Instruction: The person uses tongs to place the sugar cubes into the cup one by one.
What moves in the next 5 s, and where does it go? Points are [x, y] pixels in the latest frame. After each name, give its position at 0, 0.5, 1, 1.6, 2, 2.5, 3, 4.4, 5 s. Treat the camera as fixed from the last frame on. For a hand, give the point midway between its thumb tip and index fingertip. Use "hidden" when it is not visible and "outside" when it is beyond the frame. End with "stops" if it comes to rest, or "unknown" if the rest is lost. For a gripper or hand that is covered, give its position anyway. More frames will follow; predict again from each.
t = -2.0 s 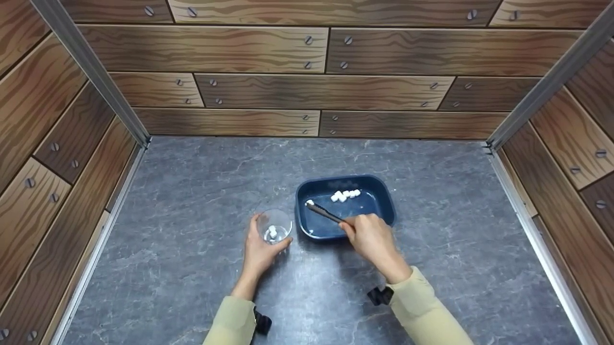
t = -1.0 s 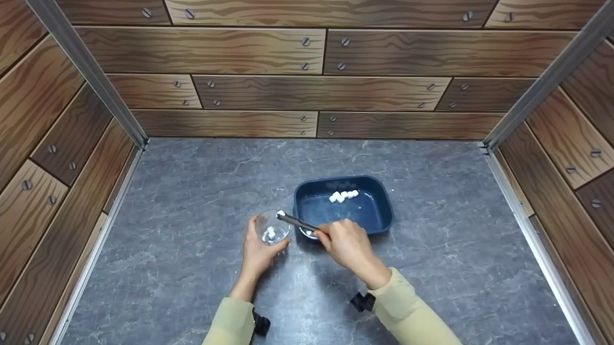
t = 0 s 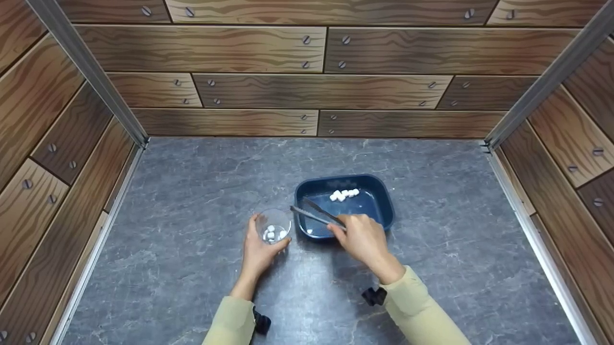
metal tongs: [319, 214] [339, 211] [353, 210] [353, 208] [351, 206] [351, 206] [352, 207] [328, 212] [315, 216]
white sugar cube: [342, 197] [342, 197] [342, 197] [342, 197] [342, 197] [341, 197] [342, 199] [309, 200] [295, 205]
right hand: [340, 228] [359, 224] [375, 225] [374, 221] [372, 219] [372, 219] [375, 220] [349, 225] [338, 231]

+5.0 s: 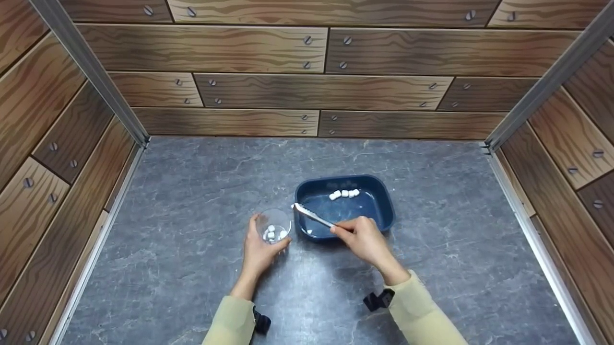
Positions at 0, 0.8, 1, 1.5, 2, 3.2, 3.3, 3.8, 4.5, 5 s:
metal tongs: [316, 217] [302, 224] [305, 222] [322, 213] [335, 210] [344, 206] stops
white sugar cube: [296, 205] [274, 233] stops
right hand: [339, 231] [326, 239] [330, 238] [344, 229] [356, 223] [364, 217] stops

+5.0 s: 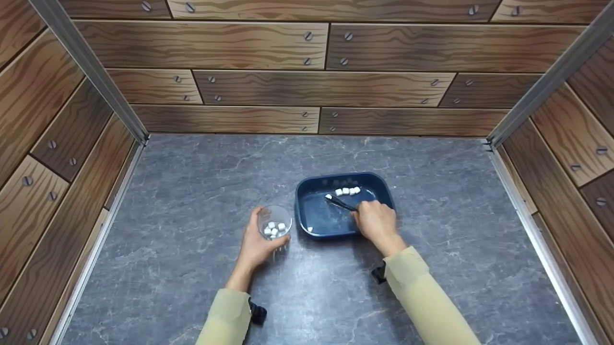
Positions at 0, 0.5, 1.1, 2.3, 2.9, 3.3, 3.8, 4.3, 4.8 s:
metal tongs: [342, 204] [342, 204] [338, 206] [306, 218] [309, 215] [323, 210] [339, 208] [351, 210] [351, 207]
white sugar cube: [328, 196] [330, 196] [322, 197] [283, 210] hidden hidden hidden hidden hidden
right hand: [365, 218] [364, 218] [356, 219] [329, 232] [335, 229] [347, 223] [361, 222] [373, 222] [372, 218]

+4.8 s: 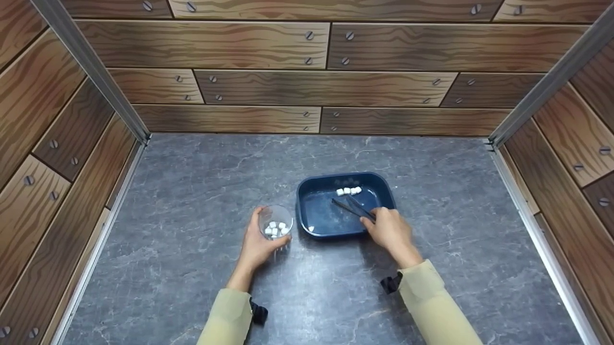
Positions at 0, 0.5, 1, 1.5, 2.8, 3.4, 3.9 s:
metal tongs: [352, 207] [352, 206] [349, 203] [348, 201] [347, 205] [340, 207] [331, 208]
white sugar cube: [340, 192] [340, 192] [338, 192] [336, 192] [333, 194] [326, 195] [314, 196]
right hand: [373, 218] [371, 219] [368, 218] [369, 217] [366, 221] [361, 221] [354, 222]

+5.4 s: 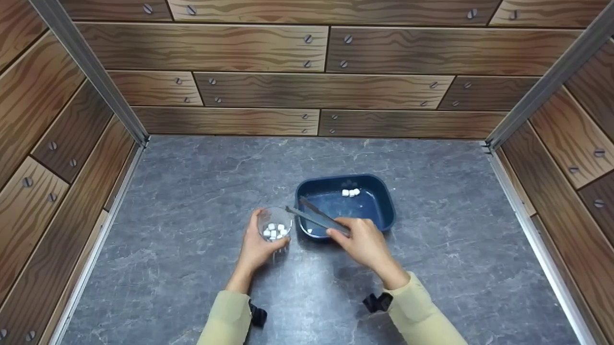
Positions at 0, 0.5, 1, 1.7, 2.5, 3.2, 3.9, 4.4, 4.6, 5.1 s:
metal tongs: [314, 215] [344, 209] [354, 208] [354, 208] [351, 204] [354, 202] [354, 202] [354, 205] [351, 205] [339, 210]
white sugar cube: [345, 193] [345, 193] [345, 193] [345, 193] [345, 193] [343, 193] [344, 192] [341, 195] [338, 195] [322, 199]
right hand: [338, 229] [364, 222] [373, 221] [374, 224] [372, 218] [374, 217] [375, 217] [372, 218] [370, 219] [360, 223]

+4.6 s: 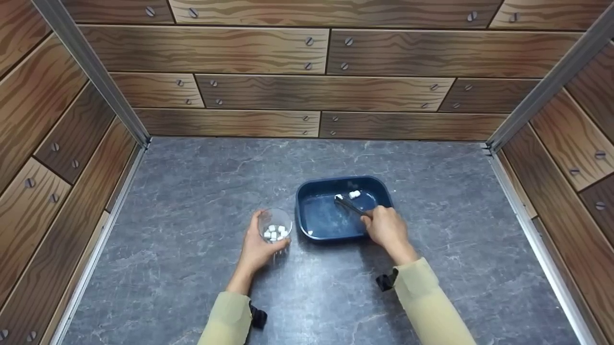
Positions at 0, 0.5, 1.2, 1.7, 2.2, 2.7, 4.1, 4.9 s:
metal tongs: [351, 207] [339, 211] [310, 222] [301, 222] [321, 215] [349, 214] [359, 207] [359, 206]
white sugar cube: [339, 196] [323, 201] [289, 211] hidden hidden hidden hidden hidden
right hand: [370, 221] [360, 225] [335, 235] [327, 235] [344, 229] [370, 228] [379, 219] [381, 220]

